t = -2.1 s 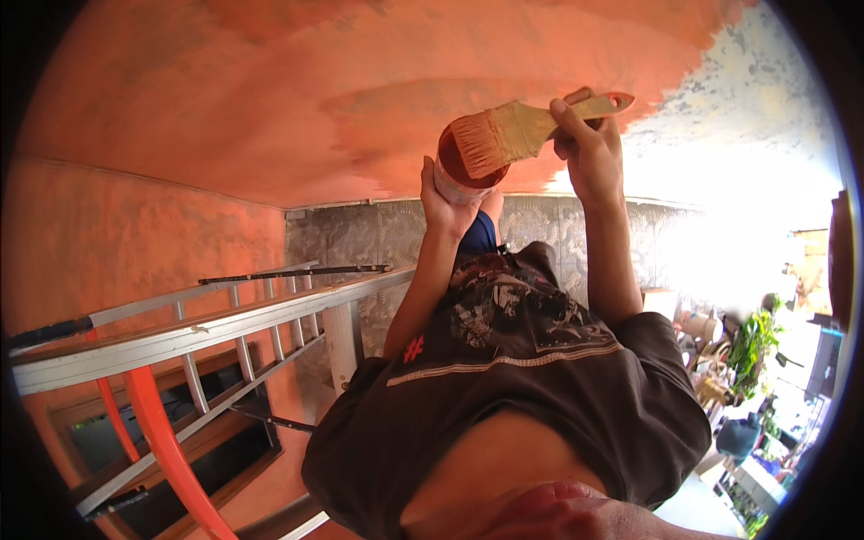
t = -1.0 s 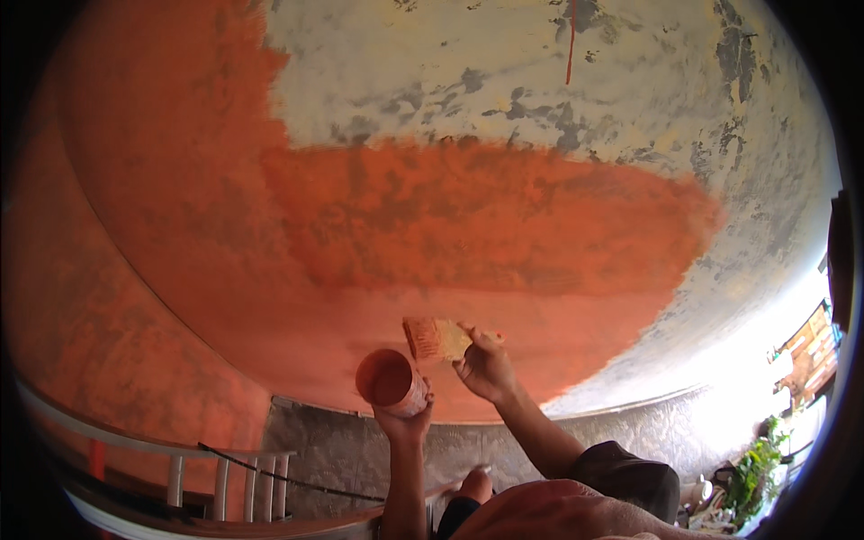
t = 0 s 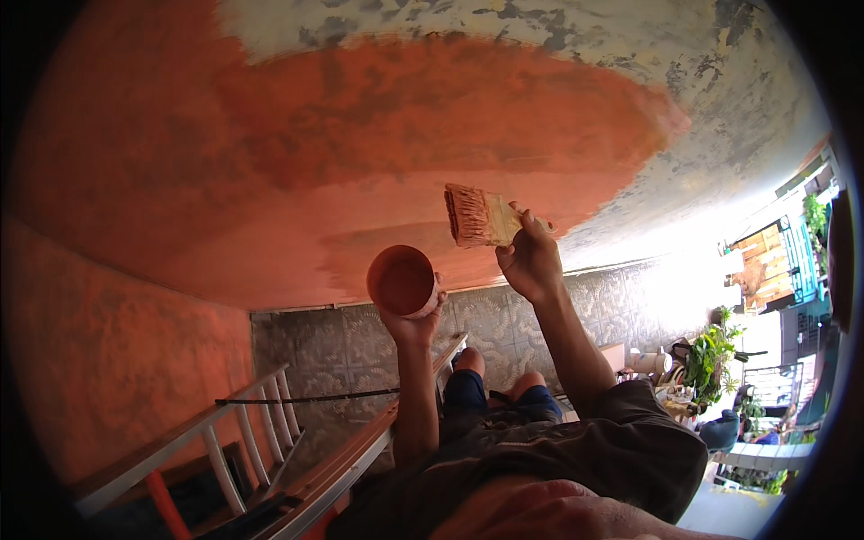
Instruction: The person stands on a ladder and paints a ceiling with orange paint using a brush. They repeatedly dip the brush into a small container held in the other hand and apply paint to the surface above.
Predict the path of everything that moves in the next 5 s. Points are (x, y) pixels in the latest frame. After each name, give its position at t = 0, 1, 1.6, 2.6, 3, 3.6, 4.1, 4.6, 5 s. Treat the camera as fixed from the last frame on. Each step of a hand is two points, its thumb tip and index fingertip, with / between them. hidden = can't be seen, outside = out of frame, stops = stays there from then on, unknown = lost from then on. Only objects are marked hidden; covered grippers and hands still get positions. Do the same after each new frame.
wooden-handled paintbrush: (491, 219) (595, 254) (579, 235) (618, 257) (598, 214) (595, 114) (525, 76) (639, 116) (498, 64)
small orange paint container: (404, 282) (474, 275) (465, 285) (455, 283) (439, 282) (436, 281) (423, 278) (423, 280) (399, 282)
left hand: (374, 284)/(404, 260) (446, 273)/(480, 259) (438, 275)/(472, 264) (441, 279)/(474, 270) (422, 277)/(458, 267) (418, 273)/(451, 262) (412, 271)/(441, 260) (413, 272)/(440, 258) (391, 277)/(422, 264)
right hand: (530, 210)/(512, 203) (629, 264)/(613, 250) (620, 236)/(600, 225) (638, 276)/(629, 253) (620, 227)/(605, 207) (603, 126)/(601, 99) (520, 79)/(535, 49) (618, 119)/(632, 102) (513, 91)/(517, 54)

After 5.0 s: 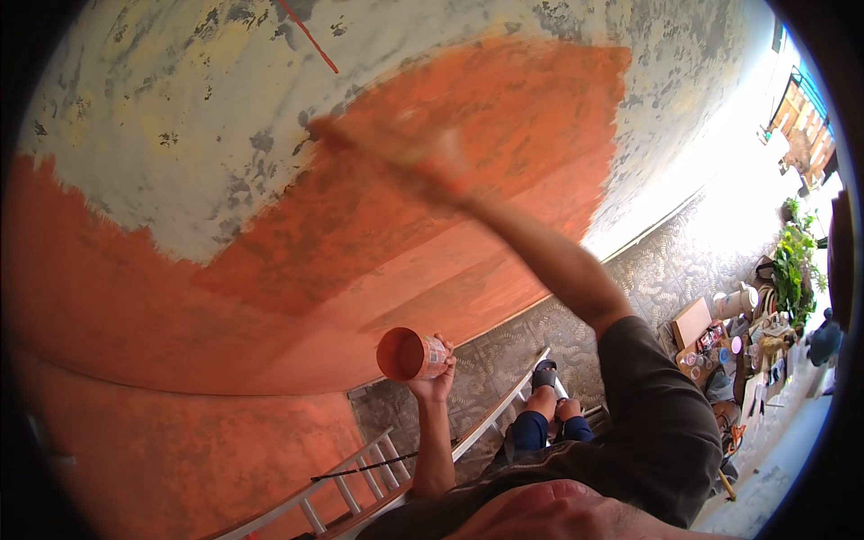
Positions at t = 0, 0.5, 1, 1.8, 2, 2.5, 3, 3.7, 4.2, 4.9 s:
wooden-handled paintbrush: (378, 150) (564, 75) (675, 50) (687, 54) (592, 71) (692, 69) (599, 81) (283, 248) (547, 95) (413, 139)
small orange paint container: (410, 355) (418, 355) (419, 355) (420, 353) (416, 354) (420, 361) (415, 359) (427, 373) (456, 361) (454, 361)
left hand: (403, 352)/(427, 333) (412, 349)/(432, 332) (417, 348)/(434, 331) (422, 344)/(439, 329) (418, 345)/(436, 331) (419, 353)/(436, 338) (415, 348)/(439, 332) (401, 374)/(429, 353) (422, 364)/(450, 344) (421, 365)/(442, 345)
right hand: (409, 162)/(388, 129) (556, 89)/(553, 74) (667, 55)/(667, 42) (681, 51)/(684, 37) (586, 68)/(579, 48) (679, 62)/(677, 54) (617, 94)/(615, 84) (296, 244)/(265, 220) (511, 102)/(516, 65) (400, 153)/(395, 133)

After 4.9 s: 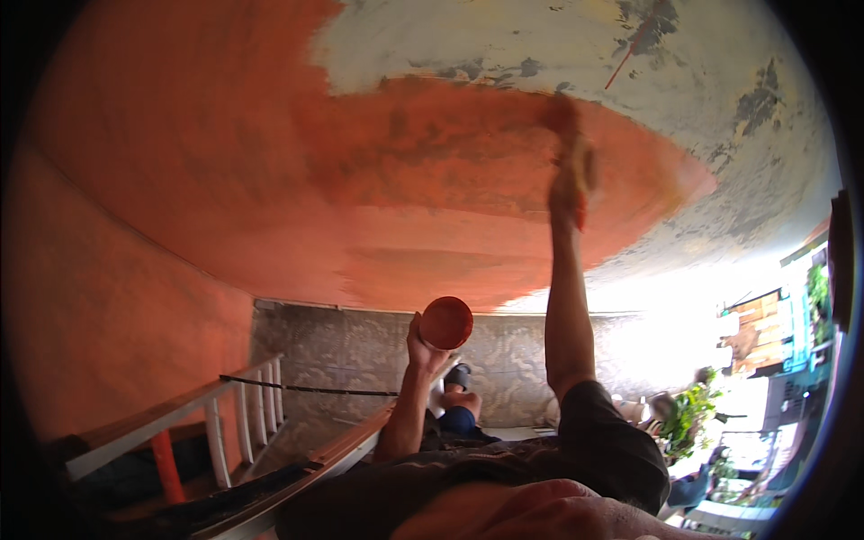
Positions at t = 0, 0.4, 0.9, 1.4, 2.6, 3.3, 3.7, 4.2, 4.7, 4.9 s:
wooden-handled paintbrush: (575, 151) (376, 136) (575, 159) (292, 148) (592, 171) (650, 207) (456, 173) (682, 193) (551, 107) (695, 178)
small orange paint container: (445, 324) (450, 327) (459, 323) (454, 324) (439, 337) (421, 335) (397, 335) (430, 332) (426, 327) (450, 331)
left hand: (412, 314)/(441, 305) (412, 315)/(440, 306) (423, 311)/(445, 301) (418, 312)/(442, 303) (407, 323)/(433, 313) (404, 322)/(432, 313) (393, 320)/(414, 310) (409, 319)/(442, 314) (405, 315)/(436, 310) (428, 317)/(459, 314)
right hand: (557, 150)/(567, 137) (376, 151)/(378, 101) (562, 150)/(566, 145) (302, 142)/(291, 94) (578, 171)/(594, 154) (645, 200)/(650, 192) (455, 176)/(448, 144) (680, 185)/(684, 176) (528, 138)/(529, 103) (685, 180)/(690, 169)

